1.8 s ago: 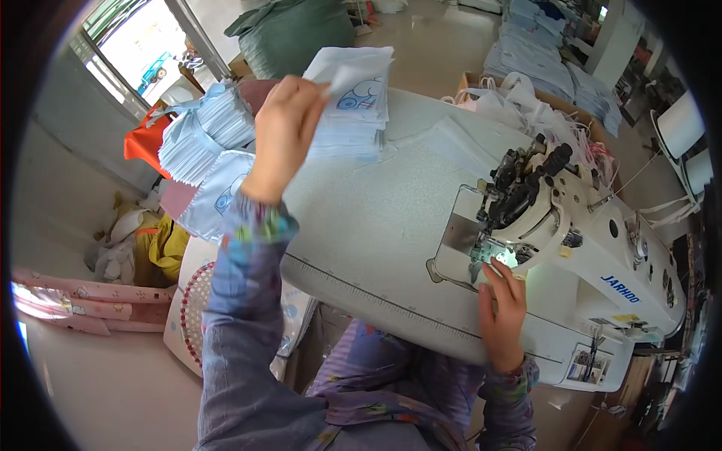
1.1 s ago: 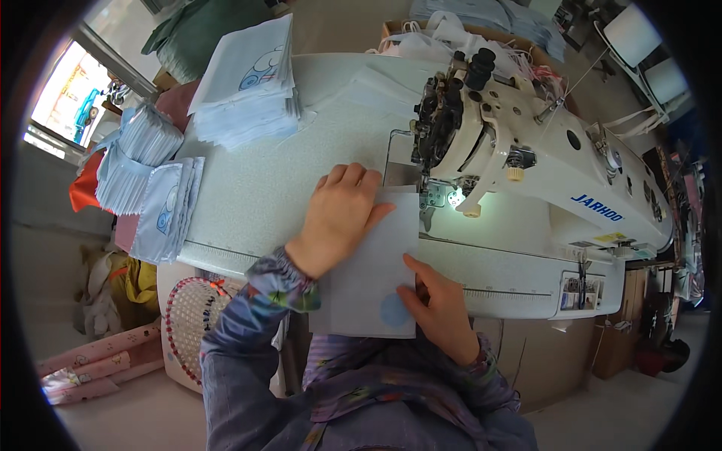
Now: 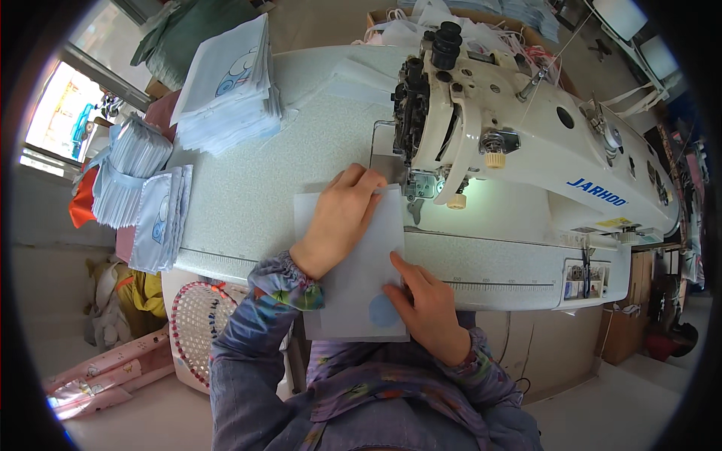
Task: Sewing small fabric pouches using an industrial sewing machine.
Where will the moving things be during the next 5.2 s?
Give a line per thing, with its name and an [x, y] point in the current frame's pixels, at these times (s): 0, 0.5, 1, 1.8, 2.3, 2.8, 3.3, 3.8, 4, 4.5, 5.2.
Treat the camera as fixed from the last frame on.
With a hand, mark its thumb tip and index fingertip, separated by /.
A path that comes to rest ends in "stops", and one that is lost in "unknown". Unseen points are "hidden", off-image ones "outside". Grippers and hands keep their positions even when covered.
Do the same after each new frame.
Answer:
pale blue fabric pouch with blue dot: [354, 266] [361, 259] [363, 253] [362, 245] [363, 242] [363, 243] [363, 218] [363, 159] [361, 141] [366, 125] [340, 208]
left hand: [376, 197]/[379, 185] [399, 224]/[409, 192] [399, 214]/[404, 190] [380, 327]/[395, 286] [378, 321]/[400, 290] [373, 320]/[398, 296] [374, 296]/[399, 273] [377, 237]/[400, 219] [375, 216]/[395, 200] [378, 173]/[396, 169] [373, 213]/[380, 186]
right hand: [387, 289]/[392, 254] [392, 282]/[401, 248] [400, 284]/[407, 245] [397, 318]/[415, 276] [400, 321]/[413, 287] [418, 256]/[424, 226] [410, 237]/[415, 196] [419, 231]/[415, 199] [420, 232]/[414, 202] [422, 230]/[417, 199] [430, 222]/[415, 200]

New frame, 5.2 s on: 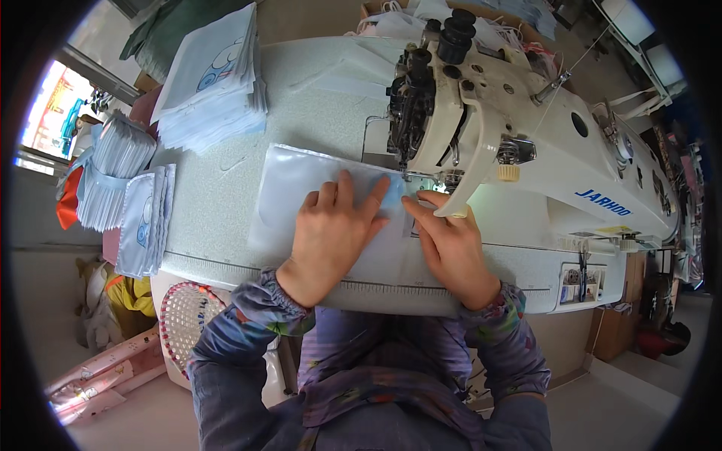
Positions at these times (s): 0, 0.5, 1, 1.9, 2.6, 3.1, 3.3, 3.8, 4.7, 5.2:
pale blue fabric pouch with blue dot: [329, 210] [333, 145] [346, 243] [337, 227] [334, 172] [332, 150] [333, 201] [366, 251] [364, 230] [365, 220]
left hand: [364, 214]/[371, 185] [378, 171]/[393, 162] [391, 227]/[392, 191] [385, 235]/[397, 204] [359, 205]/[387, 206] [360, 173]/[393, 174] [367, 202]/[394, 185] [399, 239]/[405, 196] [295, 250]/[312, 229] [335, 287]/[354, 276]
right hand: [424, 225]/[409, 202] [422, 225]/[409, 205] [438, 233]/[410, 207] [430, 230]/[409, 209] [430, 230]/[407, 208] [427, 226]/[408, 201] [432, 224]/[415, 201] [433, 226]/[416, 203] [405, 244]/[409, 202] [398, 243]/[407, 201]

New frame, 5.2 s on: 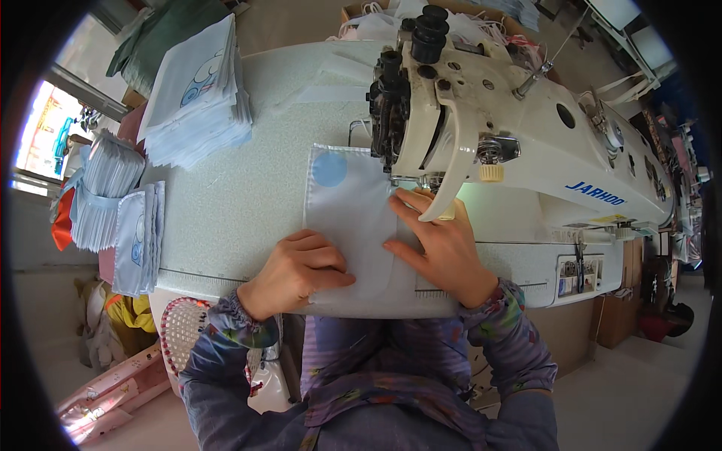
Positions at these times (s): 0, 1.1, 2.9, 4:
pale blue fabric pouch with blue dot: [355, 225] [333, 166] [288, 236] [246, 319]
left hand: [330, 295]/[348, 282] [342, 209]/[365, 202] [335, 272]/[317, 240] [200, 300]/[188, 287]
right hand: [391, 247]/[397, 203] [390, 243]/[390, 201] [394, 238]/[380, 217] [288, 326]/[265, 315]

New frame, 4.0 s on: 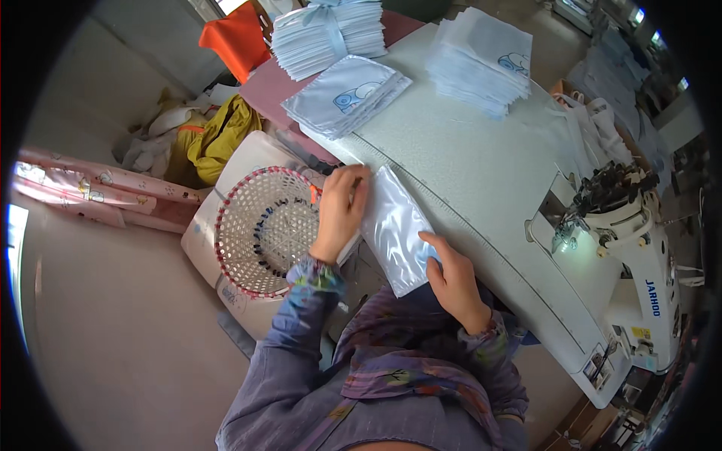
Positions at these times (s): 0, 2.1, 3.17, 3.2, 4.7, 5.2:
pale blue fabric pouch with blue dot: [397, 229] [374, 189] [395, 100] [391, 97] [362, 97] [362, 97]
pale blue fabric pouch with cartoon print: [491, 47] [491, 47] [491, 47] [491, 47] [504, 45] [506, 231]
left hand: [360, 184]/[359, 165] [351, 151]/[344, 133] [380, 155]/[381, 142] [382, 154]/[382, 142] [492, 62]/[494, 57] [490, 286]/[498, 275]
right hand: [430, 259]/[423, 237] [404, 216]/[406, 195] [440, 138]/[438, 115] [427, 134]/[427, 112] [517, 277]/[519, 260] [506, 274]/[520, 250]

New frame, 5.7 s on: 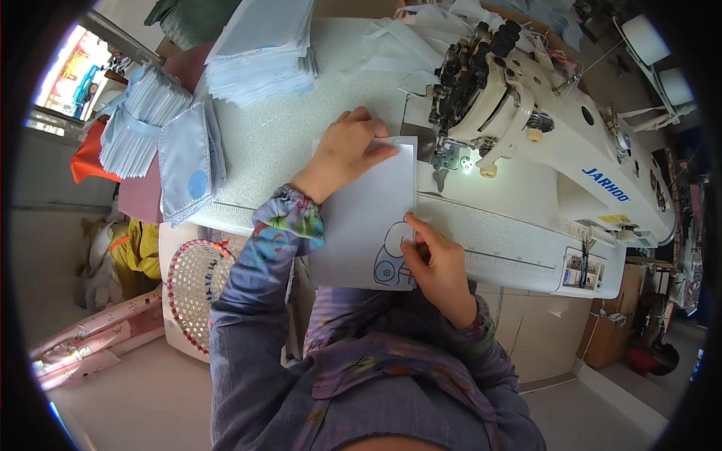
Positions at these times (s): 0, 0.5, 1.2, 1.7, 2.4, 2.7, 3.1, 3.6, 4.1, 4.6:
pale blue fabric pouch with cartoon print: [364, 214] [364, 218] [389, 208] [385, 205] [386, 202] [387, 202] [391, 199] [390, 165] [395, 121] [395, 95]
left hand: [387, 151]/[380, 140] [391, 153]/[374, 149] [427, 189]/[433, 156] [423, 184]/[430, 164] [388, 271]/[415, 249] [393, 277]/[420, 254] [388, 279]/[415, 259] [393, 248]/[420, 227] [400, 191]/[423, 176] [404, 161]/[425, 150]
right hand: [404, 247]/[406, 215] [400, 246]/[404, 218] [416, 242]/[425, 213] [414, 262]/[420, 226] [413, 279]/[423, 242] [415, 279]/[426, 242] [442, 204]/[448, 174] [434, 201]/[440, 171] stops

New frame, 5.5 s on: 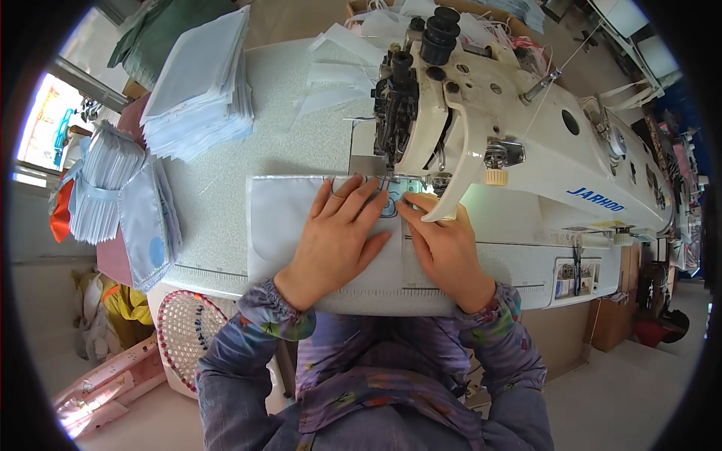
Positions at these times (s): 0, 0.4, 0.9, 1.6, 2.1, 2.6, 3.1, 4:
pale blue fabric pouch with cartoon print: [325, 238] [322, 224] [321, 184] [315, 165] [362, 255] [360, 254] [354, 233] [352, 181]
left hand: [381, 236]/[383, 194] [367, 240]/[384, 220] [352, 211]/[380, 213] [349, 184]/[379, 171] [384, 237]/[392, 197] [384, 239]/[393, 197] [295, 236]/[310, 214] [342, 244]/[346, 234]
right hand: [414, 225]/[400, 205] [415, 227]/[399, 206] [418, 226]/[400, 206] [419, 226]/[402, 205] [422, 229]/[403, 209] [421, 230]/[404, 212] [401, 237]/[396, 202] [390, 252]/[387, 209]

